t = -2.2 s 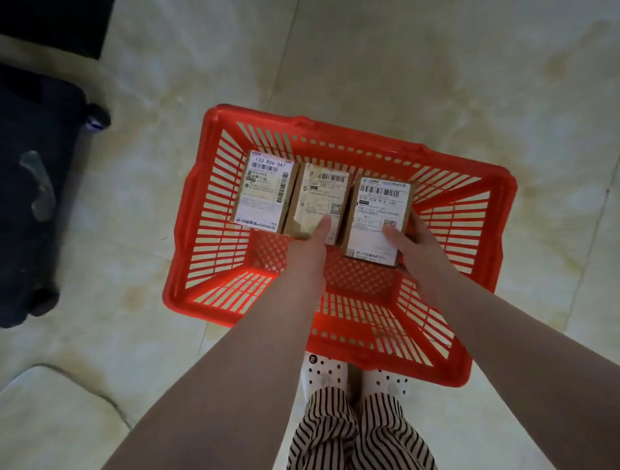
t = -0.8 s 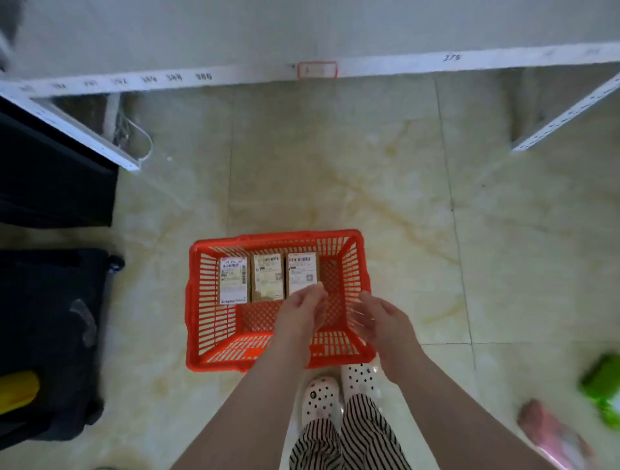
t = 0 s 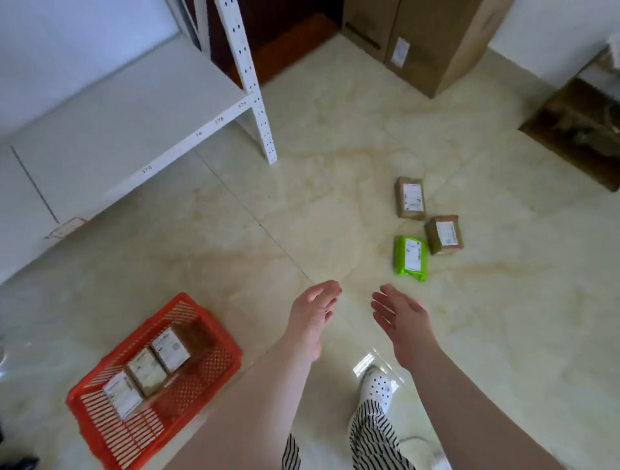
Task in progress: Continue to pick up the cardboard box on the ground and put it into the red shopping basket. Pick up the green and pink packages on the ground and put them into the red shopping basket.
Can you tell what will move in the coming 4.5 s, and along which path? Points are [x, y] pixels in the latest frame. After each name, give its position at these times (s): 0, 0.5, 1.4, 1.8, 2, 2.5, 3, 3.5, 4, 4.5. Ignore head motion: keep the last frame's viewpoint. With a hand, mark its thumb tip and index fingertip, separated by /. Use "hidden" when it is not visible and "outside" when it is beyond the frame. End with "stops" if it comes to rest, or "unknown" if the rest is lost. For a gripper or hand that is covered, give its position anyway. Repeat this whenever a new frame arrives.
long flat cardboard box: [411, 198] [411, 198] [411, 198] [413, 197] [412, 192] [413, 172] [418, 147] [419, 238] [242, 394] outside
left hand: [343, 289]/[340, 284] [449, 225]/[440, 230] [416, 185]/[408, 190] [414, 202]/[404, 205] [413, 196]/[400, 197] [402, 161]/[400, 154] [410, 129]/[384, 127] [415, 255]/[389, 254] outside/[189, 458] outside
right hand: [383, 288]/[378, 290] [481, 231]/[470, 238] [440, 174]/[444, 182] [423, 199]/[422, 205] [424, 195]/[421, 200] [445, 150]/[447, 157] [467, 118]/[462, 115] [488, 208]/[471, 193] [259, 389]/[262, 352] outside/[116, 441]

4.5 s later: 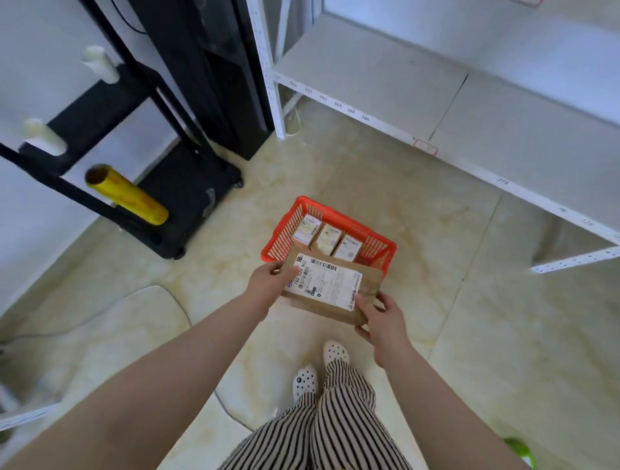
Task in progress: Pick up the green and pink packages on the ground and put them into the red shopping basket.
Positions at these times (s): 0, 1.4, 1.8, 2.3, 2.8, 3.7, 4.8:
long flat cardboard box: [327, 284] [306, 266] stops
left hand: [296, 269]/[292, 265] [290, 255]/[287, 249] [291, 258]/[286, 247] [306, 253]/[303, 252] [389, 284]/[387, 282] outside outside
right hand: [357, 296]/[371, 288] [310, 268]/[317, 270] [307, 268]/[314, 273] [316, 264]/[317, 268] [425, 329]/[421, 327] outside outside

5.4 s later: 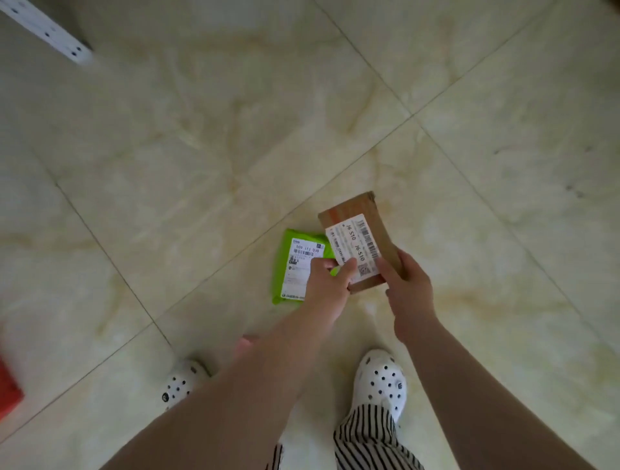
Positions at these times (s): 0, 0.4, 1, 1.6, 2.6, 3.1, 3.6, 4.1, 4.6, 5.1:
cardboard box with orange-marked tape: [359, 243] [288, 161] hidden hidden outside outside outside outside outside outside
left hand: [352, 258]/[338, 266] [259, 182]/[243, 191] unknown
right hand: [381, 260]/[384, 244] [311, 195]/[308, 168] unknown

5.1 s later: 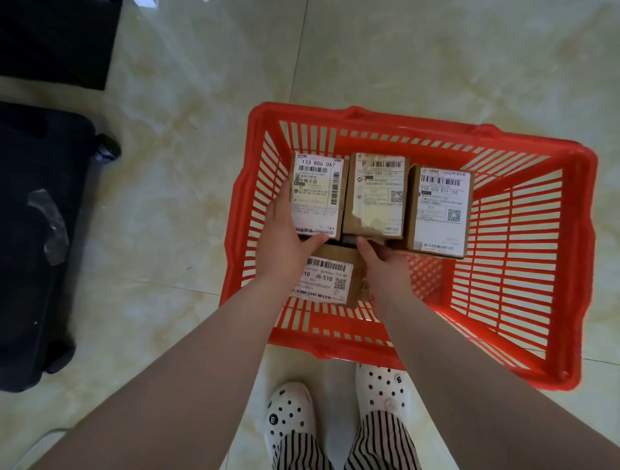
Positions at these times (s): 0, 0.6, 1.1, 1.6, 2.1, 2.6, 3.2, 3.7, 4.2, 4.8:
small cardboard box with white label: [441, 211] [441, 211] [441, 211] [434, 202] stops
left hand: [327, 235]/[290, 176] [325, 232]/[292, 171] [331, 223]/[283, 176] [318, 198]/[298, 183] [326, 208]/[283, 191] [330, 199]/[276, 173] outside unknown
right hand: [359, 236]/[358, 242] [376, 201]/[369, 236] [383, 243]/[399, 251] [441, 202]/[431, 214] [432, 209]/[431, 213] [435, 212]/[444, 207] outside unknown

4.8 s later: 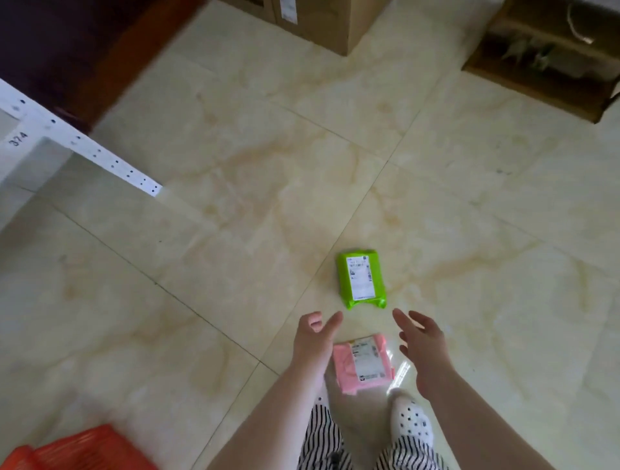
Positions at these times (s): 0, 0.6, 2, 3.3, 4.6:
green package: [361, 278] [360, 280] [152, 411] outside outside
left hand: [340, 312]/[323, 313] [357, 290]/[343, 290] outside outside outside
right hand: [392, 310]/[405, 311] [378, 286]/[384, 288] [134, 449]/[157, 405] outside outside

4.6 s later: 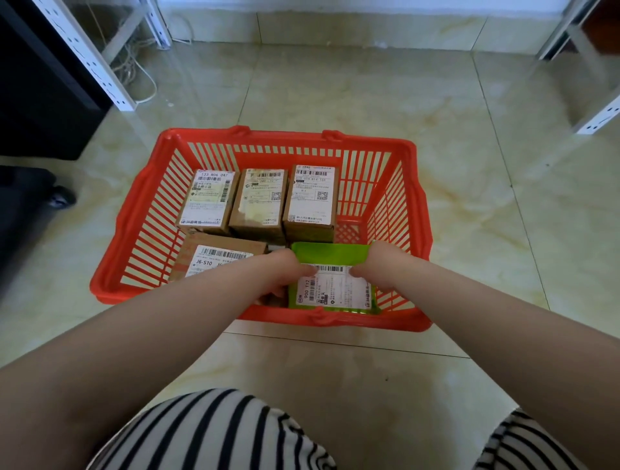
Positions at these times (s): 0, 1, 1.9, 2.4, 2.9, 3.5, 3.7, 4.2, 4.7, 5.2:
pink package: outside outside outside outside outside hidden hidden hidden outside [336, 61]
left hand: [317, 267]/[303, 272] outside unknown
right hand: [350, 268]/[362, 273] outside unknown

